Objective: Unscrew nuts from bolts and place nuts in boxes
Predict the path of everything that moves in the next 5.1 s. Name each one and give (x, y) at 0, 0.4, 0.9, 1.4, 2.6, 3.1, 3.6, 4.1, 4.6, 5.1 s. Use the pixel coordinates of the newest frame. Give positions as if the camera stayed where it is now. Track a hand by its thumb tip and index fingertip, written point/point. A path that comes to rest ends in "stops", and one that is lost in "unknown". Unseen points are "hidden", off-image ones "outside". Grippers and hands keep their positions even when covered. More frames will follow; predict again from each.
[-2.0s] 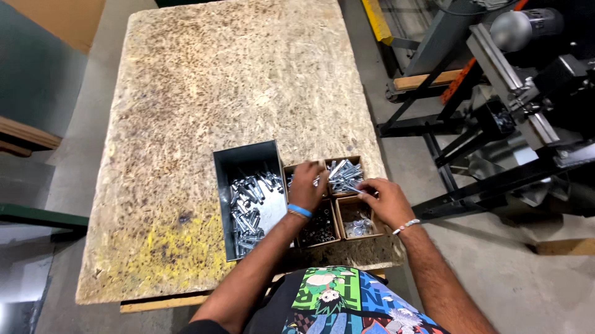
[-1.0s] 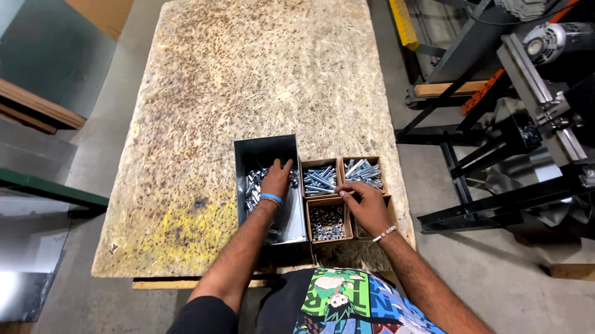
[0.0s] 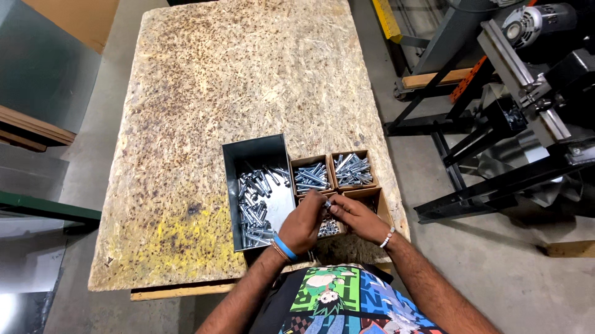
silver bolt: (328, 202) (328, 210) (329, 206) (325, 207) (337, 202) (368, 211) (369, 205) (357, 192) (313, 176) hidden
left hand: (325, 209)/(328, 204) (326, 215)/(323, 216) (329, 206)/(322, 223) (322, 200)/(315, 218) (344, 212)/(339, 195) (363, 212)/(361, 201) (357, 206)/(356, 202) (339, 161)/(333, 153) (267, 201)/(263, 196) (287, 185)/(287, 171)
right hand: (331, 205)/(325, 213) (336, 214)/(324, 213) (334, 207)/(326, 208) (331, 211)/(323, 210) (341, 205)/(338, 209) (374, 217)/(373, 219) (369, 216)/(365, 206) (362, 197)/(359, 189) (314, 184)/(310, 173) (324, 196)/(322, 185)

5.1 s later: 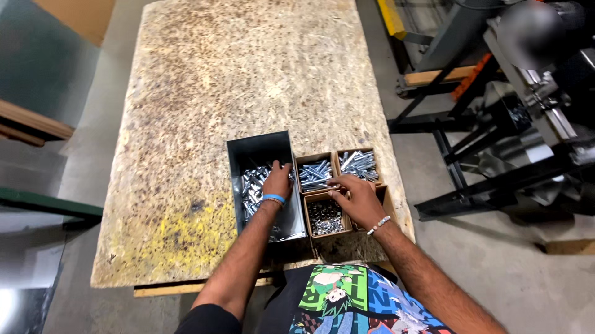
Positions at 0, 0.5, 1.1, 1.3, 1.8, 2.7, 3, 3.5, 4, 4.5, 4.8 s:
silver bolt: hidden (280, 183) (317, 206) (324, 202) (336, 192) (350, 197) (382, 204) (395, 192) (385, 186) (329, 184) (309, 172)
small steel nut: hidden hidden (316, 206) (323, 201) (334, 191) hidden hidden hidden hidden hidden hidden
left hand: (291, 181)/(291, 167) (284, 181)/(280, 179) (318, 206)/(315, 209) (313, 190)/(314, 215) (339, 193)/(332, 204) (357, 203)/(351, 194) (375, 213)/(378, 186) (350, 168)/(348, 167) (358, 168)/(357, 168) (272, 174)/(273, 167) (269, 197)/(268, 185)
right hand: (330, 192)/(327, 182) (319, 208)/(317, 191) (323, 207)/(320, 215) (331, 201)/(332, 210) (340, 191)/(340, 197) (356, 201)/(350, 202) (391, 208)/(381, 210) (397, 198)/(392, 190) (392, 195)/(390, 186) (334, 189)/(331, 179) (312, 178)/(308, 168)

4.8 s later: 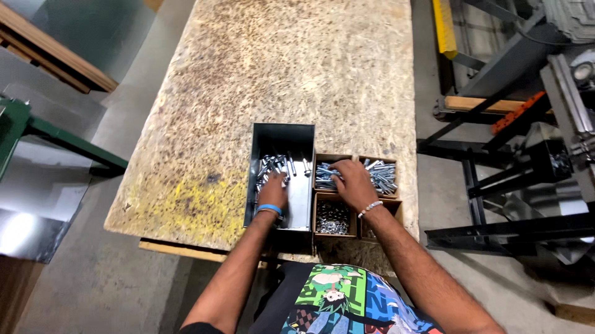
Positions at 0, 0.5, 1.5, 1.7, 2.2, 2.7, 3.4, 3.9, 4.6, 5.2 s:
silver bolt: hidden (301, 163) (336, 193) (346, 202) (346, 198) (360, 210) (410, 210) (381, 202) (334, 171) hidden
left hand: (285, 187)/(287, 175) (306, 179)/(306, 170) (350, 203)/(341, 213) (346, 196)/(345, 200) (345, 194)/(331, 209) (360, 212)/(358, 201) (364, 177)/(365, 177) (359, 159)/(355, 159) (289, 176)/(288, 173) (300, 164)/(297, 169)
right hand: (331, 177)/(330, 167) (354, 192)/(349, 185) (350, 208)/(339, 208) (350, 204)/(342, 206) (348, 199)/(347, 205) (363, 211)/(362, 214) (407, 216)/(404, 212) (384, 211)/(384, 200) (335, 180)/(329, 172) (359, 185)/(355, 177)

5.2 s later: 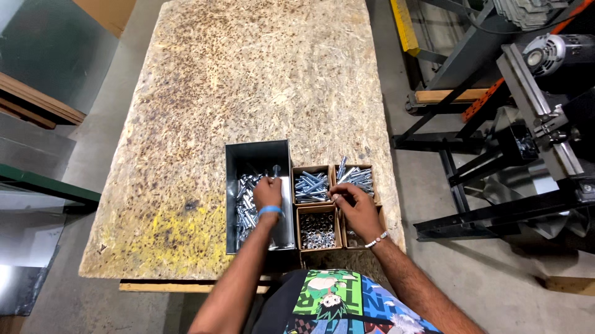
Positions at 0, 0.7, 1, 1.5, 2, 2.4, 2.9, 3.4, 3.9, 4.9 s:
silver bolt: (276, 172) (324, 217) (326, 216) (328, 212) (330, 213) (330, 212) (332, 211) (354, 218) (361, 221) (372, 190)
left hand: (277, 180)/(275, 185) (323, 222)/(323, 214) (317, 208)/(315, 233) (327, 214)/(318, 231) (334, 221)/(325, 212) (334, 225)/(323, 214) (336, 221)/(316, 216) (346, 224)/(344, 214) (350, 219)/(350, 219) (350, 180)/(352, 178)
right hand: (336, 196)/(330, 189) (324, 220)/(317, 223) (328, 218)/(325, 219) (332, 213)/(327, 215) (334, 216)/(329, 213) (334, 213)/(329, 213) (336, 214)/(330, 212) (360, 227)/(356, 222) (366, 225)/(362, 222) (379, 197)/(377, 187)

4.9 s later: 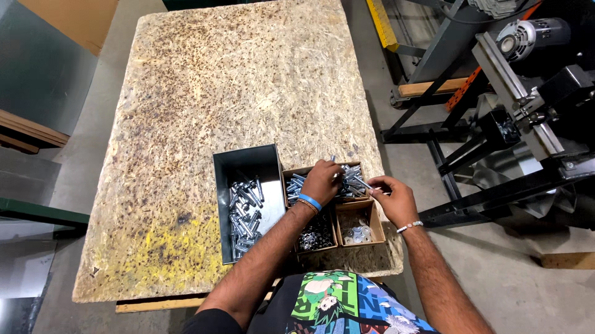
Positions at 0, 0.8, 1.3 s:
silver bolt: (363, 185) (311, 196) hidden
left hand: (341, 177)/(343, 175) (271, 176)/(272, 174) (267, 202)/(258, 198)
right hand: (370, 192)/(368, 181) (319, 201)/(313, 191) (312, 198)/(305, 192)

